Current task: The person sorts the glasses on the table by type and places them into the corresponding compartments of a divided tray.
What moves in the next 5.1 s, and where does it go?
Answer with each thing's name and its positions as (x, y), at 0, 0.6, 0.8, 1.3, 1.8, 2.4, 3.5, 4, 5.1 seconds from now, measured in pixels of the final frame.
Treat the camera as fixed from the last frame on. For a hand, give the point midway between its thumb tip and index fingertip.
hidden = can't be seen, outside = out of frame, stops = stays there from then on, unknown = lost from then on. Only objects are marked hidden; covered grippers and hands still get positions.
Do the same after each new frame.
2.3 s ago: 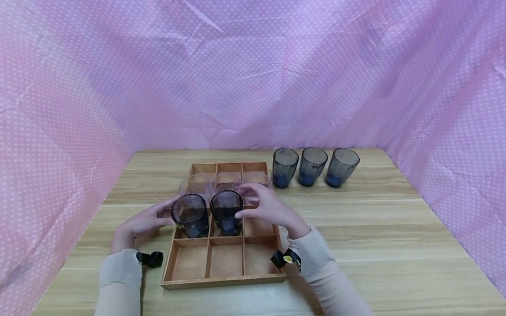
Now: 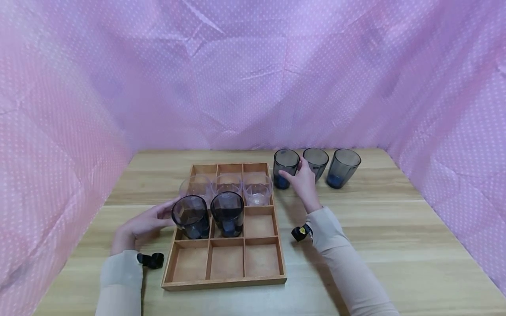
smoky gray glass tumbler: (285, 169) (285, 169) (285, 170) (285, 174) (289, 180) (293, 186) (276, 196) (269, 200) (266, 206)
right hand: (290, 163) (288, 161) (287, 162) (288, 167) (294, 174) (298, 181) (281, 190) (273, 194) (270, 199)

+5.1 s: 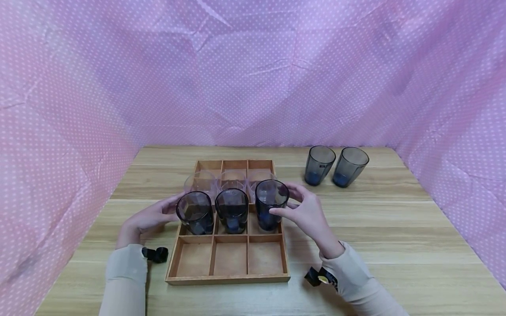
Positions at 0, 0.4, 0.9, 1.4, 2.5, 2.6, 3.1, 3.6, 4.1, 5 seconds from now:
right hand: (275, 197) (274, 200) (271, 206) (273, 209) (299, 185) (305, 179) (326, 164) (330, 162) (326, 162) (324, 162)

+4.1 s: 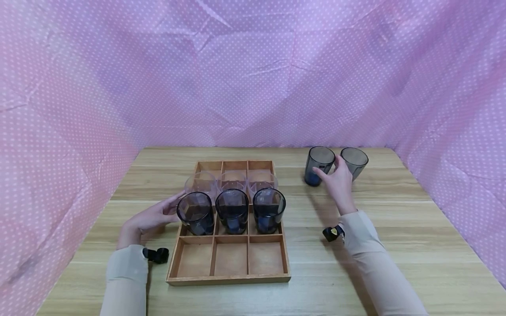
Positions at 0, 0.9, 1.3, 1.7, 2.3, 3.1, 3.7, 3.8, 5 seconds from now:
smoky gray glass tumbler: (319, 166) (318, 167) (317, 170) (317, 177) (316, 186) (320, 213) (302, 224) (296, 226) (236, 229)
right hand: (325, 161) (323, 161) (323, 165) (324, 170) (324, 182) (330, 210) (310, 220) (303, 222) (241, 224)

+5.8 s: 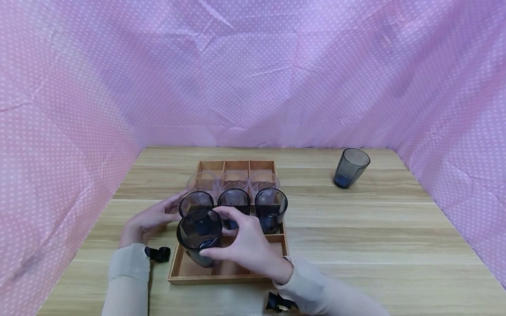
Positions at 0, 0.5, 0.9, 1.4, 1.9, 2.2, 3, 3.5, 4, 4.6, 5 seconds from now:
smoky gray glass tumbler: (200, 236) (194, 238) (192, 238) (190, 242) (191, 244) (189, 246) stops
right hand: (203, 233) (195, 234) (194, 234) (191, 239) (190, 243) (190, 246) (192, 246) (200, 241) (217, 227) (240, 211) (265, 189)

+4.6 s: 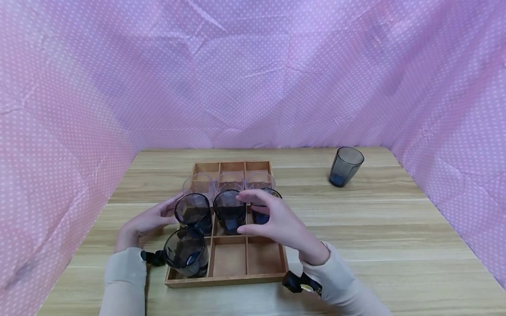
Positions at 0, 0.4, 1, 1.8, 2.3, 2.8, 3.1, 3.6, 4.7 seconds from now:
right hand: (235, 212) (260, 189) (295, 166) (334, 151) (350, 152) (360, 155) (358, 157) (358, 158) (352, 161)

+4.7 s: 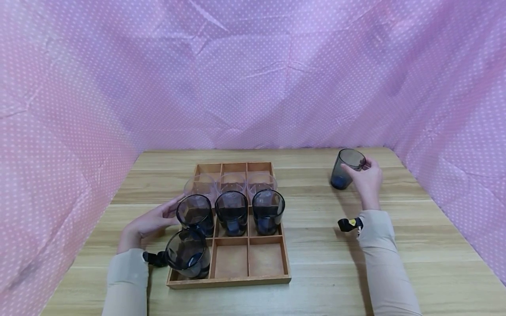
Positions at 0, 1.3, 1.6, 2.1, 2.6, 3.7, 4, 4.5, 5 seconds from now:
smoky gray glass tumbler: (347, 169) (334, 194) (335, 203) (329, 213) (314, 219) (271, 233) (261, 234) (241, 236) (236, 239)
right hand: (354, 161) (342, 188) (343, 197) (336, 210) (321, 216) (277, 228) (264, 228) (245, 233) (239, 236)

